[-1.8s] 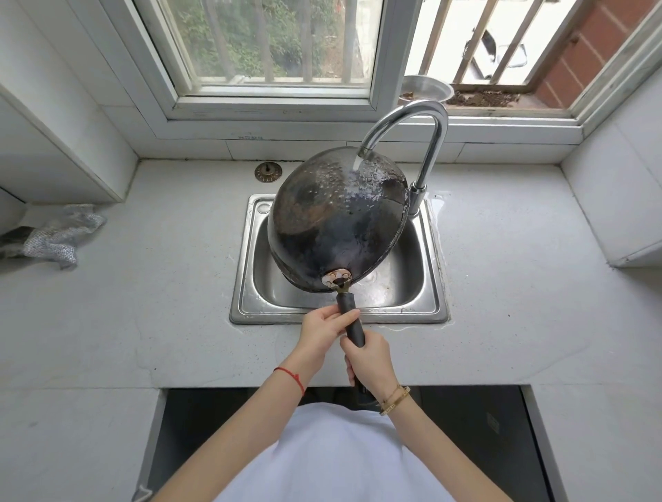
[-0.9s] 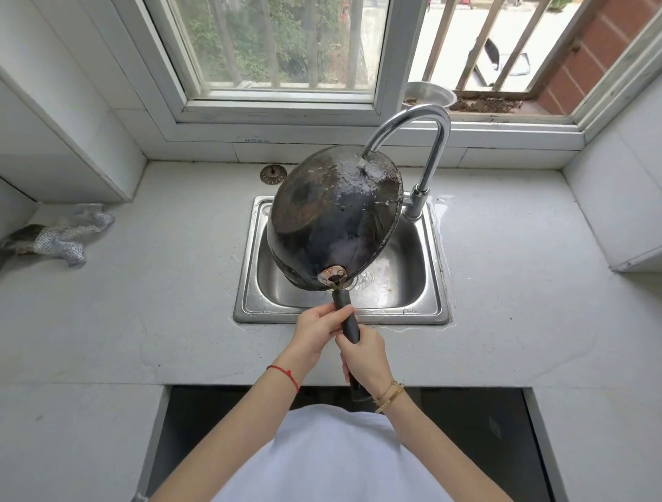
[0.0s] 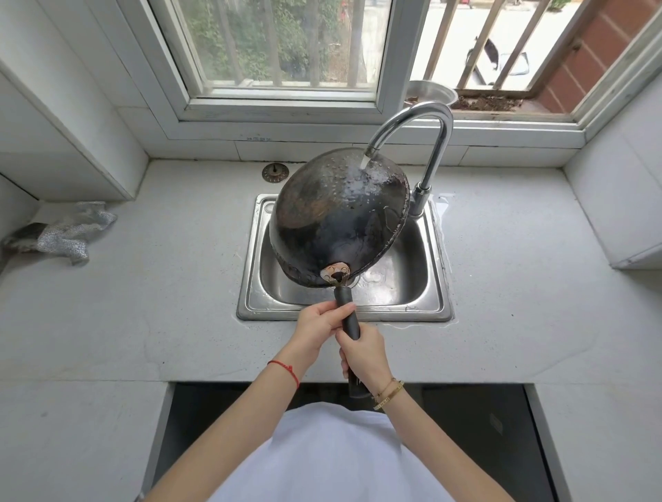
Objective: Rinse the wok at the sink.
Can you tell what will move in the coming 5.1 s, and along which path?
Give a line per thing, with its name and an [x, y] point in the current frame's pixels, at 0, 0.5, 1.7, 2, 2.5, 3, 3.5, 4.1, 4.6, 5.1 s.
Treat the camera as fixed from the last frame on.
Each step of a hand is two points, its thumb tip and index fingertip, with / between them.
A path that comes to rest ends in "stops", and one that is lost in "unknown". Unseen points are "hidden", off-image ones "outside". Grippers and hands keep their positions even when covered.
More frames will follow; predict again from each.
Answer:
black wok with long handle: [339, 216] [341, 217] [338, 216] [337, 216] [337, 217] [337, 218] [329, 221] [290, 209] [330, 209] [322, 225]
left hand: [354, 307]/[352, 306] [355, 306]/[352, 304] [350, 306]/[348, 305] [349, 308]/[347, 307] [349, 308]/[347, 306] [350, 308]/[349, 305] [345, 316]/[348, 314] [349, 314]/[349, 307] [362, 310]/[368, 305] [358, 319]/[360, 316]

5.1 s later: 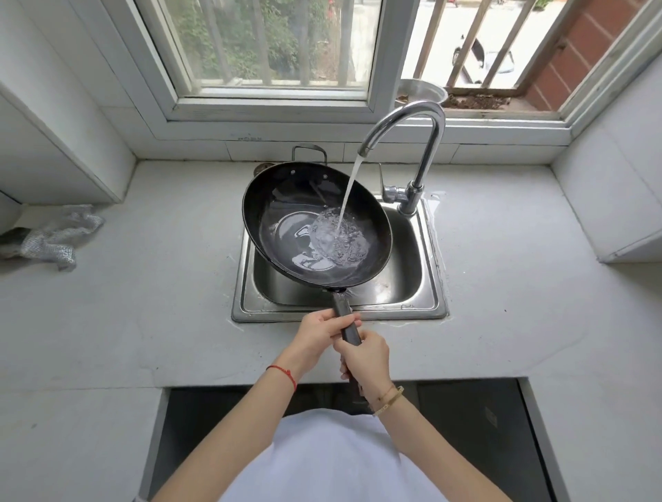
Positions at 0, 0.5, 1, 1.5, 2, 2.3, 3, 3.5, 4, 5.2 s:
black wok with long handle: [318, 226] [327, 229] [331, 231] [315, 240] [314, 240] [314, 240] [315, 239] [315, 241] [314, 243] [323, 241]
left hand: [355, 319]/[357, 315] [350, 328]/[356, 320] [345, 335]/[348, 325] [340, 345]/[345, 336] [341, 344]/[344, 334] [340, 343]/[338, 331] [339, 340]/[338, 329] [335, 338]/[334, 332] [343, 342]/[342, 339] [353, 330]/[358, 331]
right hand: [338, 342]/[341, 349] [333, 346]/[333, 358] [327, 349]/[326, 361] [324, 364]/[324, 371] [333, 343]/[343, 354] [388, 210]/[388, 204] [388, 181]/[387, 163] [354, 329]/[363, 331] [324, 357]/[324, 368] [339, 351]/[336, 361]

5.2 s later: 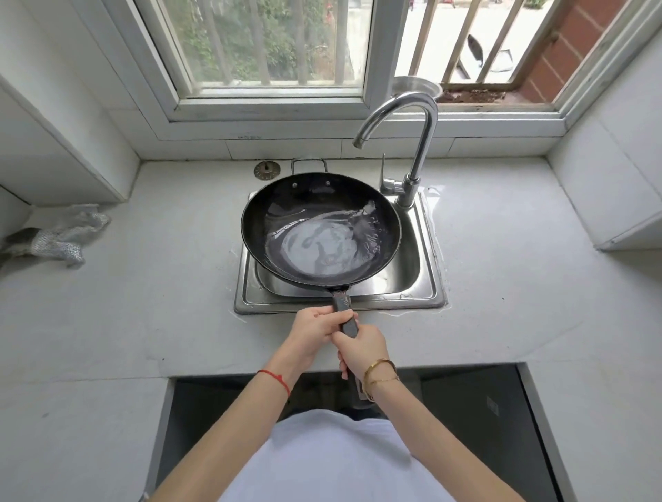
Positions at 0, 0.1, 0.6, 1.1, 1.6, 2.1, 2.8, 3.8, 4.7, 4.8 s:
black wok with long handle: [321, 230] [323, 229] [309, 221] [313, 217] [288, 205] [281, 191] [270, 177] [272, 173] [265, 164] [263, 164]
left hand: [351, 316]/[356, 316] [353, 316]/[358, 315] [350, 319]/[353, 316] [347, 303]/[353, 302] [335, 299]/[345, 291] [328, 293]/[337, 289] [323, 289]/[323, 293] [314, 289]/[313, 296] [304, 280]/[303, 284] [304, 280]/[304, 284]
right hand: [338, 336]/[335, 345] [339, 335]/[338, 342] [338, 336]/[338, 350] [336, 322]/[334, 330] [330, 328]/[335, 335] [317, 329]/[328, 334] [308, 322]/[317, 334] [289, 328]/[304, 346] [280, 319]/[293, 334] [281, 319]/[294, 334]

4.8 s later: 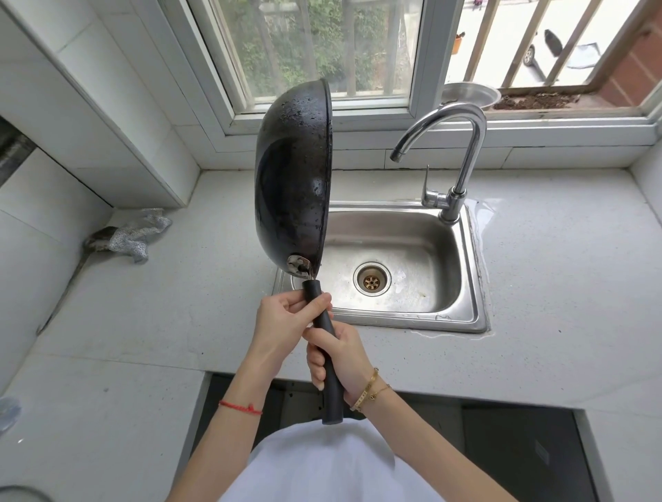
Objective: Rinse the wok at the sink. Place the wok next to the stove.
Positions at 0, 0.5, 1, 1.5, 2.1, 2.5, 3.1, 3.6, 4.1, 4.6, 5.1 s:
black wok with long handle: [294, 180] [295, 204] [266, 254] [294, 308] outside outside hidden hidden hidden hidden hidden
left hand: [327, 296]/[327, 299] [354, 315]/[349, 308] [338, 364]/[345, 349] [329, 473]/[345, 453] outside outside unknown
right hand: [302, 333]/[311, 350] [333, 348]/[340, 361] [325, 396]/[330, 400] outside outside outside outside unknown

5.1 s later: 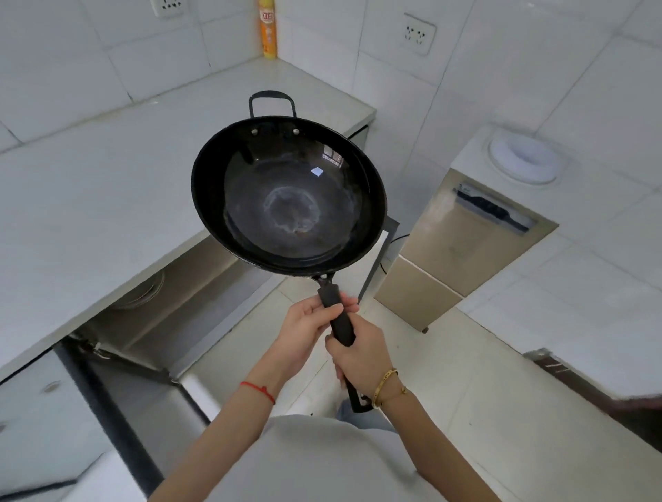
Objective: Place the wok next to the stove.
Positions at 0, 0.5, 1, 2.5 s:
black wok with long handle: [289, 196] [219, 146] [40, 121] outside
left hand: [339, 308]/[349, 298] [293, 222]/[298, 215] [134, 192]/[141, 187] [41, 216]/[51, 216]
right hand: [329, 336]/[332, 336] [296, 246]/[294, 240] [136, 210]/[134, 206] [42, 229]/[46, 231]

